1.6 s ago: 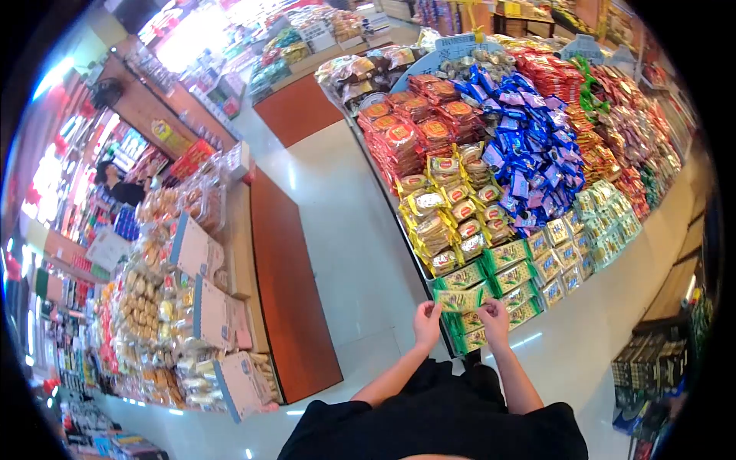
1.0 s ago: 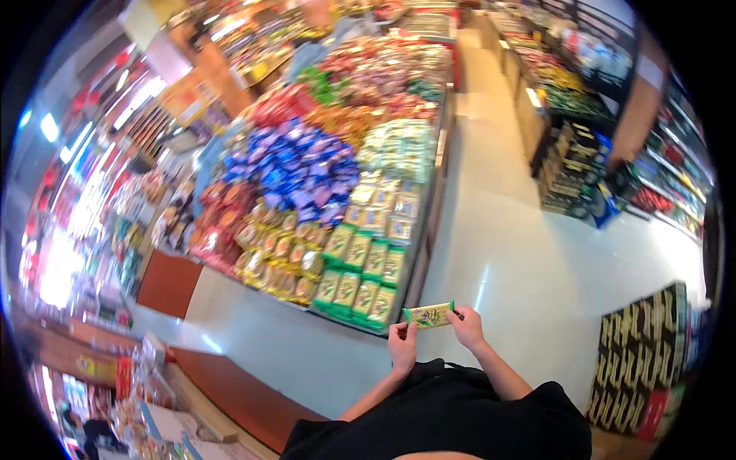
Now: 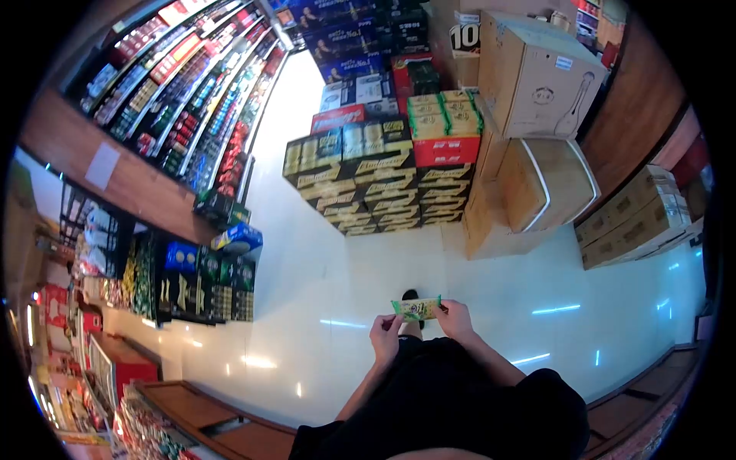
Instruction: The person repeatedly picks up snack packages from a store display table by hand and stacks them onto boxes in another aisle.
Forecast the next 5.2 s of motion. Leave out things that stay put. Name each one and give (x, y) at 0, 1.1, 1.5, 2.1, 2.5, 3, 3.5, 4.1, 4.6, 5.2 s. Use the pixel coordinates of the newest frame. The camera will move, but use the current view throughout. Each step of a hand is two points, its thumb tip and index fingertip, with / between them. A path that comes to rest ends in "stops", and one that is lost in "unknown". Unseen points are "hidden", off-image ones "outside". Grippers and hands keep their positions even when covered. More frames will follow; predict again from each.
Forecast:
green and yellow cracker packet: (417, 308) (456, 124) (461, 126) stops
left hand: (399, 316)/(395, 317) (452, 117)/(442, 114) (455, 110)/(444, 102) (451, 381)/(455, 386) (502, 379)/(506, 377) (505, 335)/(505, 330) (431, 406)/(432, 404) outside outside outside
right hand: (435, 308)/(439, 307) (469, 110)/(478, 104) (466, 108)/(474, 98) (420, 191)/(415, 190) (395, 311)/(385, 311) (397, 382)/(400, 380) (325, 434)/(325, 433) outside outside outside

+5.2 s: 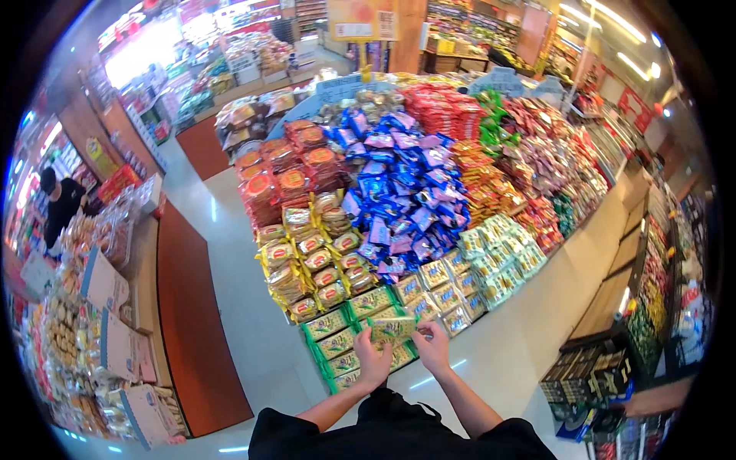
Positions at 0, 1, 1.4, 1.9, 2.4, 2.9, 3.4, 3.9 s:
green and yellow cracker packet: (392, 329) outside outside hidden hidden hidden hidden hidden
left hand: (389, 346)/(369, 329) outside outside unknown
right hand: (413, 333)/(417, 326) outside outside unknown

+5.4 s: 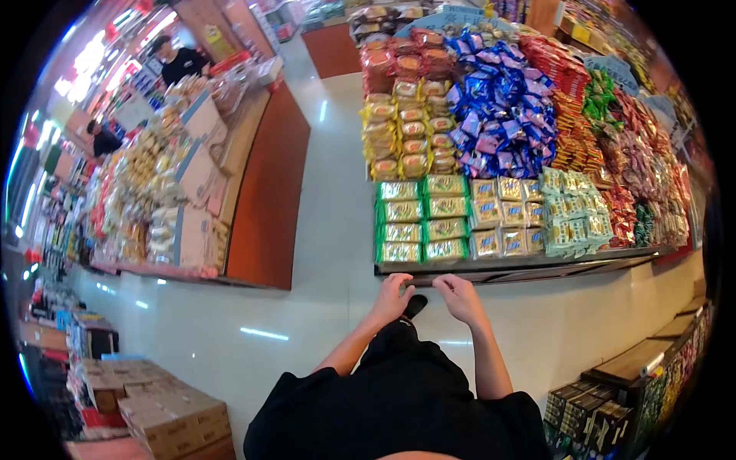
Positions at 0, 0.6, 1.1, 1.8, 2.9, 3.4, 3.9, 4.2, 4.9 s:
green and yellow cracker packet: (446, 207) (446, 190) (449, 198) (473, 421) outside outside outside outside outside
left hand: (412, 286)/(409, 276) (438, 212)/(424, 205) (425, 209)/(417, 205) (457, 392)/(459, 385) outside outside outside outside outside
right hand: (437, 282)/(438, 279) (444, 217)/(460, 207) (446, 228)/(460, 220) (468, 420)/(475, 421) outside outside outside outside outside

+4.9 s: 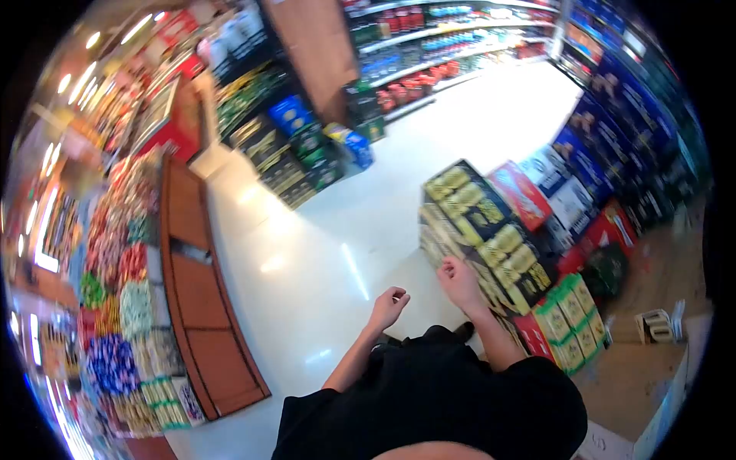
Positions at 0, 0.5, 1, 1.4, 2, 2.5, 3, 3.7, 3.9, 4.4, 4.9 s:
green and yellow cracker packet: hidden hidden (162, 390) (162, 390) (162, 390) (162, 391) (168, 388) (246, 386) (270, 387) (402, 391) (486, 379)
left hand: (408, 296)/(403, 293) (278, 355)/(277, 356) (233, 363)/(233, 364) (195, 364)/(199, 365) (163, 396)/(167, 398) (160, 397)/(164, 403) (165, 397)/(167, 400) (227, 392)/(227, 389) (252, 388)/(252, 385) (386, 389)/(379, 379) (486, 375)/(483, 367)
right hand: (439, 273)/(444, 261) (283, 362)/(273, 354) (229, 368)/(226, 370) (189, 365)/(188, 369) (162, 393)/(158, 388) (159, 391)/(154, 385) (159, 382)/(158, 376) (243, 390)/(249, 383) (272, 395)/(279, 391) (411, 409)/(418, 406) (501, 400)/(505, 398)

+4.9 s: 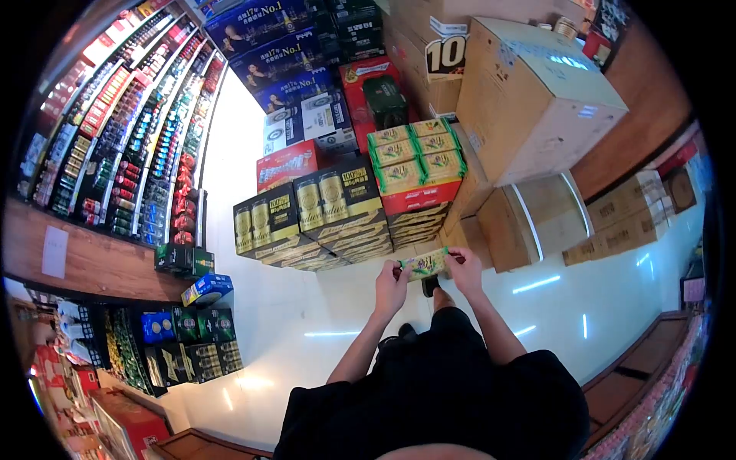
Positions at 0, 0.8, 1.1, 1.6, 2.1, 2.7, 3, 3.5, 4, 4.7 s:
green and yellow cracker packet: (423, 266) (401, 175) stops
left hand: (408, 268)/(400, 269) (396, 174)/(378, 171) (382, 191)/(367, 188) (356, 366)/(348, 364) outside outside outside outside outside outside
right hand: (447, 257)/(450, 251) (420, 164)/(421, 158) (405, 164)/(406, 160) (328, 370)/(328, 370) outside outside outside outside outside outside

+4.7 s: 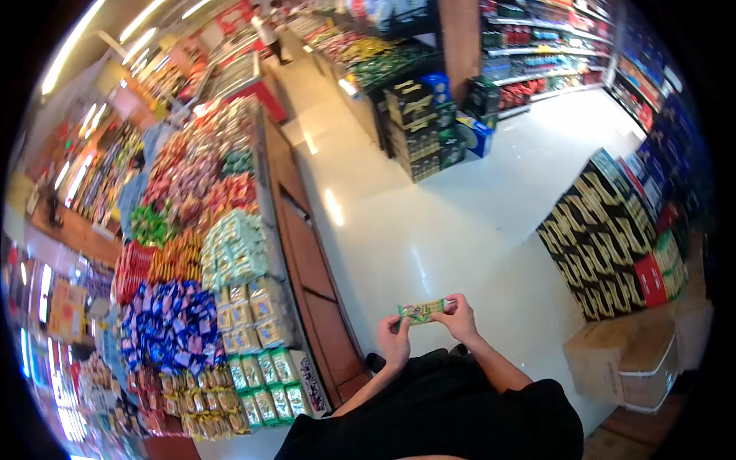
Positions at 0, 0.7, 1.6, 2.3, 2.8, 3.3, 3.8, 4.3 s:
green and yellow cracker packet: (423, 312) (559, 291) (656, 285) (671, 283) (671, 284) (671, 284) hidden hidden
left hand: (404, 320)/(398, 318) (570, 283)/(558, 275) (664, 268)/(661, 267) (678, 279)/(677, 270) (664, 259)/(661, 254) (598, 248)/(592, 245) (513, 301)/(512, 300) (402, 322)/(390, 323)
right hand: (433, 315)/(447, 301) (577, 297)/(584, 298) (669, 291)/(670, 295) (679, 287)/(682, 288) (677, 276)/(685, 272) (597, 243)/(594, 230) (522, 298)/(516, 299) (389, 313)/(385, 314)

